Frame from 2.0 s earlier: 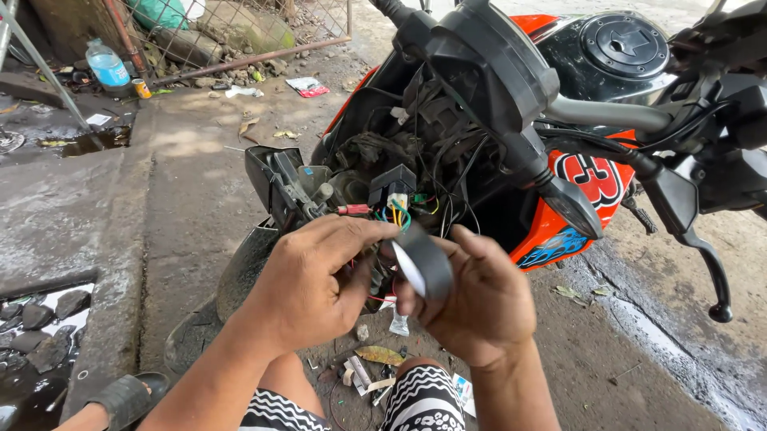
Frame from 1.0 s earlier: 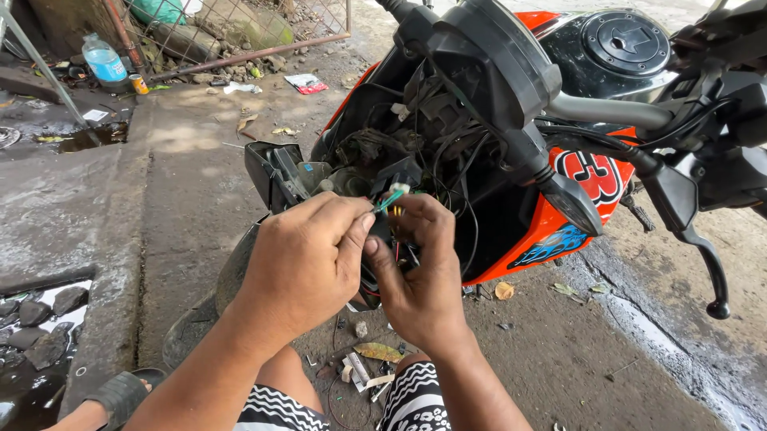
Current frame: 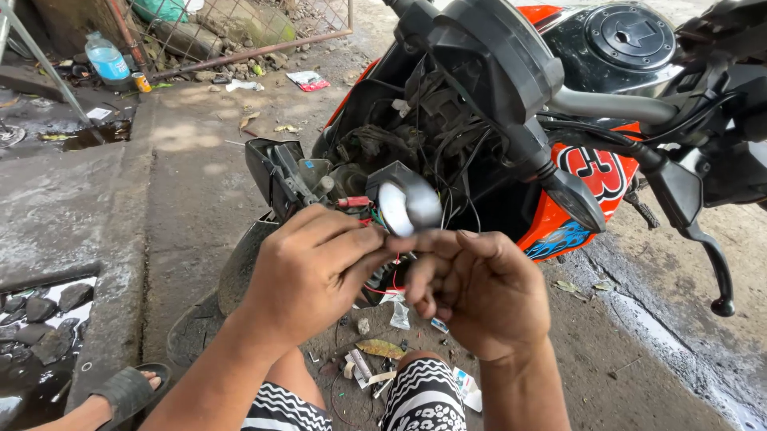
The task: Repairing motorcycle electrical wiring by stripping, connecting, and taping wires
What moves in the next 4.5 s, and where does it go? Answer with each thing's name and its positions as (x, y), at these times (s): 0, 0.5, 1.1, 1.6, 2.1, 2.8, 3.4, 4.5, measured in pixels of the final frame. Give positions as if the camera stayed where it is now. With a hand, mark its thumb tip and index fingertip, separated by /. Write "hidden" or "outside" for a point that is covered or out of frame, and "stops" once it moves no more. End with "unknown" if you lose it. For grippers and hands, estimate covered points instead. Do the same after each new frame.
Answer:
black electrical tape roll: (407, 207) (383, 204) (370, 264) (369, 236) (381, 255) hidden hidden (421, 312)
black relay with green, yellow and blue wires: (389, 182) (394, 187) (394, 189) (392, 193) (394, 198) (391, 202) (386, 200) (389, 212)
left hand: (388, 250)/(380, 238) (383, 221)/(378, 225) (349, 220)/(317, 194) (346, 203)/(340, 208) (373, 237)/(374, 204) (375, 238)/(366, 259) (397, 258)/(374, 265) (377, 310)/(394, 299)
right hand: (472, 240)/(395, 247) (391, 229)/(410, 209) (370, 230)/(365, 201) (384, 239)/(377, 242) (388, 253)/(383, 263) (346, 342)/(395, 297) (402, 419)/(401, 355) (415, 337)/(417, 289)

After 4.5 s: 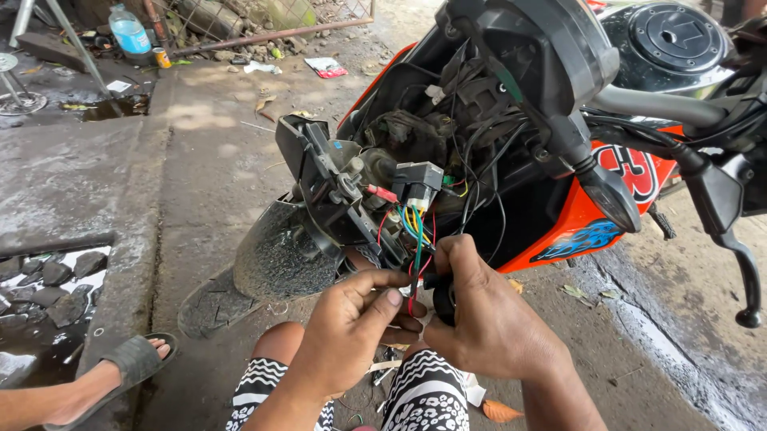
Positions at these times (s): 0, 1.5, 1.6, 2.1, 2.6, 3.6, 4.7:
black electrical tape roll: (442, 299) (435, 314) (436, 315) (454, 322) (411, 243) (432, 283) (427, 289)
left hand: (399, 293)/(415, 284) (404, 285)/(408, 276) (404, 283)/(409, 272) (409, 290)/(430, 271) (413, 272)/(413, 301) (402, 250)/(406, 248) (400, 261)/(408, 238)
right hand: (434, 323)/(440, 275) (415, 318)/(406, 295) (415, 310)/(412, 293) (462, 315)/(439, 298) (461, 268)/(426, 266) (426, 296)/(431, 277) (404, 305)/(407, 268)

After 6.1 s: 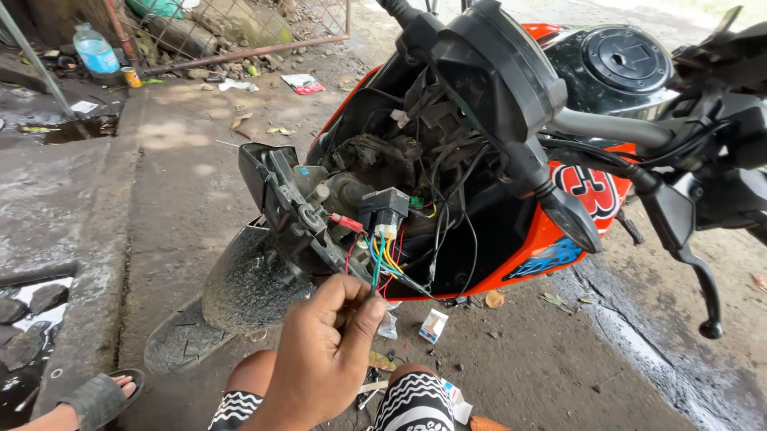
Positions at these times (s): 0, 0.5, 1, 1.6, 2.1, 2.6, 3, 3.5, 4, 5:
black electrical tape roll: hidden (496, 405) outside hidden hidden hidden hidden hidden hidden hidden
black relay with green, yellow and blue wires: (386, 223) (388, 215) (388, 215) (388, 215) (388, 215) (389, 222) (389, 222) (392, 219) (406, 221) (406, 221)
thin red wire: (399, 249) (399, 249) (399, 249) (399, 249) (399, 249) (392, 325) (403, 302) (452, 343) (469, 337) (495, 320)
left hand: (379, 301)/(375, 313) (334, 363)/(332, 337) unknown

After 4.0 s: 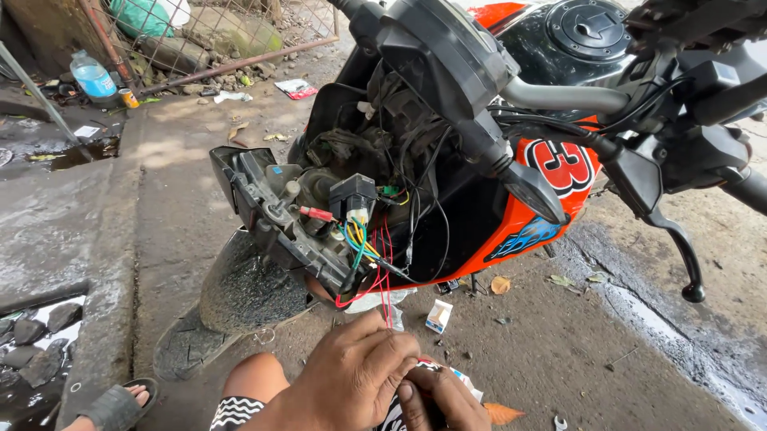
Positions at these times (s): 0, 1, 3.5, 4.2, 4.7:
thin red wire: (386, 299) (394, 280) (435, 312) (379, 302) (387, 313)
pliers with red and black handles: hidden hidden (505, 413) (448, 340) (445, 349)
left hand: (410, 358)/(415, 352) (413, 353)/(420, 347) (413, 326)/(416, 316) (414, 319)/(417, 307) (435, 329)/(400, 336)
right hand: (400, 384)/(402, 375) (423, 359)/(426, 354) (475, 402)/(490, 400) (434, 346)/(445, 311) (430, 347)/(435, 321)

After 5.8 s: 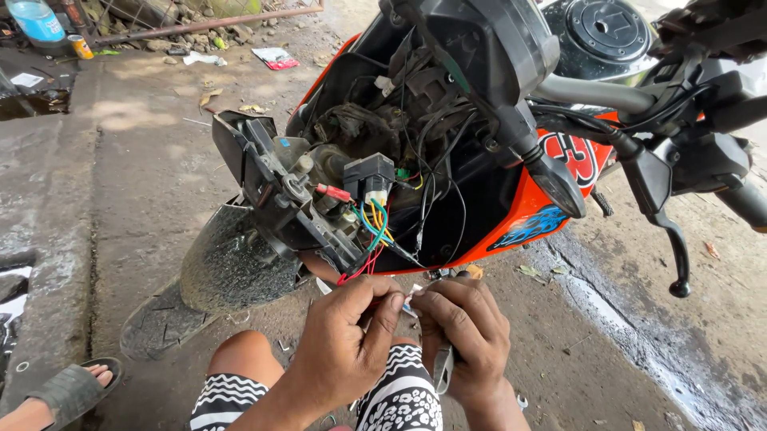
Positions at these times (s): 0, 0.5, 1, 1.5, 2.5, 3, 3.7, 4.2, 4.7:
thin red wire: (398, 304) (395, 304) (398, 307) (399, 305) (404, 313) (403, 317) (401, 326) (401, 328) (398, 331)
pliers with red and black handles: (447, 357) (472, 327) (449, 343) (446, 344) (438, 350) (453, 351) (445, 364) (460, 356) (449, 353)
left hand: (397, 298)/(400, 302) (398, 310)/(403, 311) (401, 307)/(408, 309) (404, 301)/(413, 295) (399, 319)/(404, 309) (392, 322)/(402, 313) (388, 320)/(400, 313) (386, 326)/(395, 313) (380, 326)/(401, 308)
right hand: (421, 304)/(417, 301) (430, 300)/(428, 305) (426, 339)/(418, 302) (431, 317)/(423, 302) (437, 333)/(416, 335) (440, 324)/(425, 336) (411, 335)/(426, 324) (416, 344)/(431, 325) (413, 336)/(407, 357)

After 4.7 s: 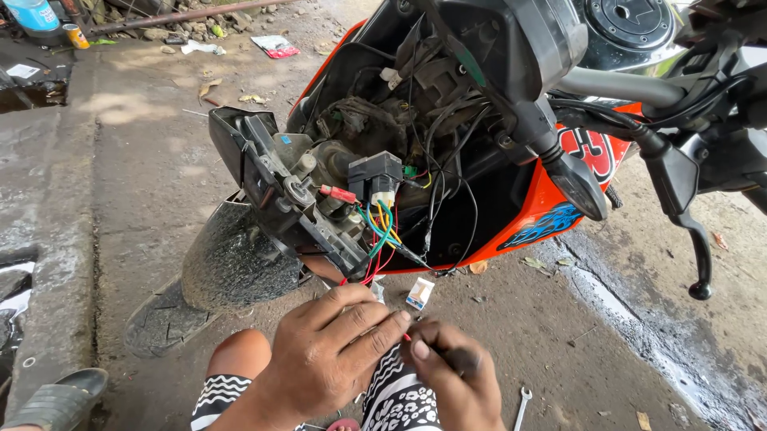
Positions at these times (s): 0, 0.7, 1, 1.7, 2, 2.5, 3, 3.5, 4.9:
black relay with green, yellow and blue wires: (381, 188) (381, 188) (381, 188) (381, 188) (381, 188) (381, 188) (378, 193) (381, 172) (370, 174)
thin red wire: (405, 338) (368, 311) (378, 311) (390, 295) (374, 293) (359, 287) (360, 297) (367, 286) (364, 287)
pliers with red and black handles: (458, 359) (446, 380) (453, 382) (499, 358) (518, 349) (444, 293) (470, 278) (483, 293) (466, 288)
left hand: (387, 334)/(408, 314) (379, 365)/(390, 345) (380, 356)/(398, 348) (418, 359)/(420, 344) (386, 350)/(388, 335) (363, 323)/(367, 313) (342, 310)/(342, 298) (343, 305)/(345, 302) (346, 318)/(349, 308)
right hand: (420, 342)/(414, 363) (416, 359)/(407, 365) (416, 360)/(409, 358) (430, 357)/(431, 362) (496, 333)/(472, 306) (406, 279)/(423, 251) (447, 253)/(445, 248) (458, 260)/(456, 244) (474, 245)/(465, 223)

